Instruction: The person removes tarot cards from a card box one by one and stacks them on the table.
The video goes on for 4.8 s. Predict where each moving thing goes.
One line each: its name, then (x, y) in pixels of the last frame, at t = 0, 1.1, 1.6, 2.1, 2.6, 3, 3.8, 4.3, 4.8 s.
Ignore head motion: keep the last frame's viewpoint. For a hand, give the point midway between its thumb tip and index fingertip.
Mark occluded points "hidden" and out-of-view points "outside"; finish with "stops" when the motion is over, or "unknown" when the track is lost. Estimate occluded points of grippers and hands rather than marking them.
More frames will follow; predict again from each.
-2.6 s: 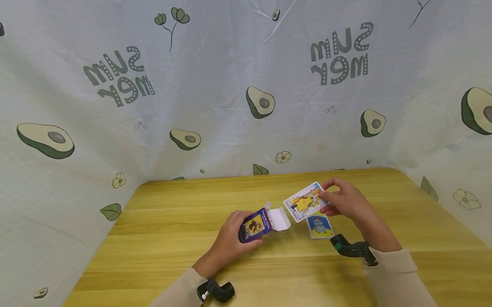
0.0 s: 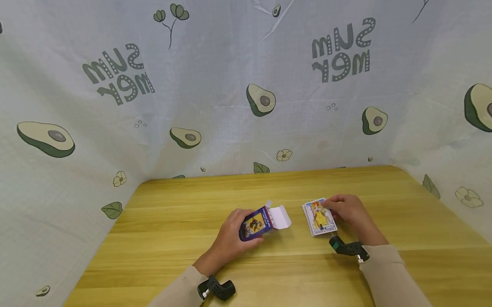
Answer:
right hand: (336, 205) (335, 210) (335, 211) (335, 211) (336, 213) (336, 213) (338, 213) (328, 202) (314, 197)

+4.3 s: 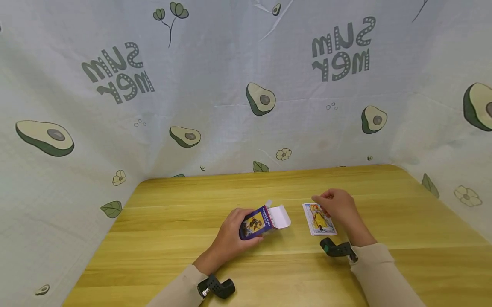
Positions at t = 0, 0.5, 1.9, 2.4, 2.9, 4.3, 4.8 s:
right hand: (328, 201) (314, 195) (285, 212) (283, 215) (284, 218) (292, 213) (298, 210)

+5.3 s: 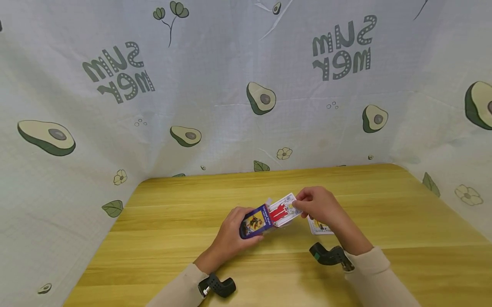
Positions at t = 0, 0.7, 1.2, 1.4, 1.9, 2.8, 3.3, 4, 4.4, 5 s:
tarot card with red figure: (284, 211) (289, 206) (298, 199) (302, 194) (310, 194) (322, 202) (321, 204) (324, 209) (323, 212) (321, 215)
right hand: (303, 206) (311, 199) (323, 190) (328, 187) (336, 189) (336, 191) (336, 193) (339, 198) (339, 201) (336, 205)

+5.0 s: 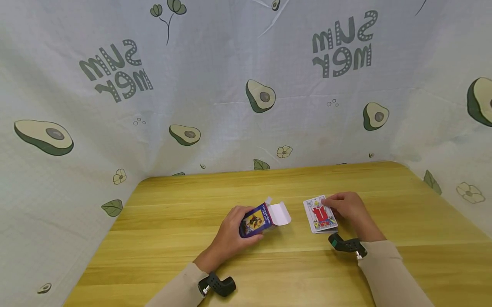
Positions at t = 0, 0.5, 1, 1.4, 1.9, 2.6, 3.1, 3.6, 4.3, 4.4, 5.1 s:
purple tarot card box: (255, 220) (255, 220) (255, 220) (255, 220) (256, 220) (255, 220) (256, 221) (254, 218) (248, 211) (244, 209) (239, 205)
left hand: (269, 224) (269, 224) (269, 224) (269, 224) (269, 224) (270, 224) (269, 224) (268, 221) (258, 213) (257, 211) (247, 206)

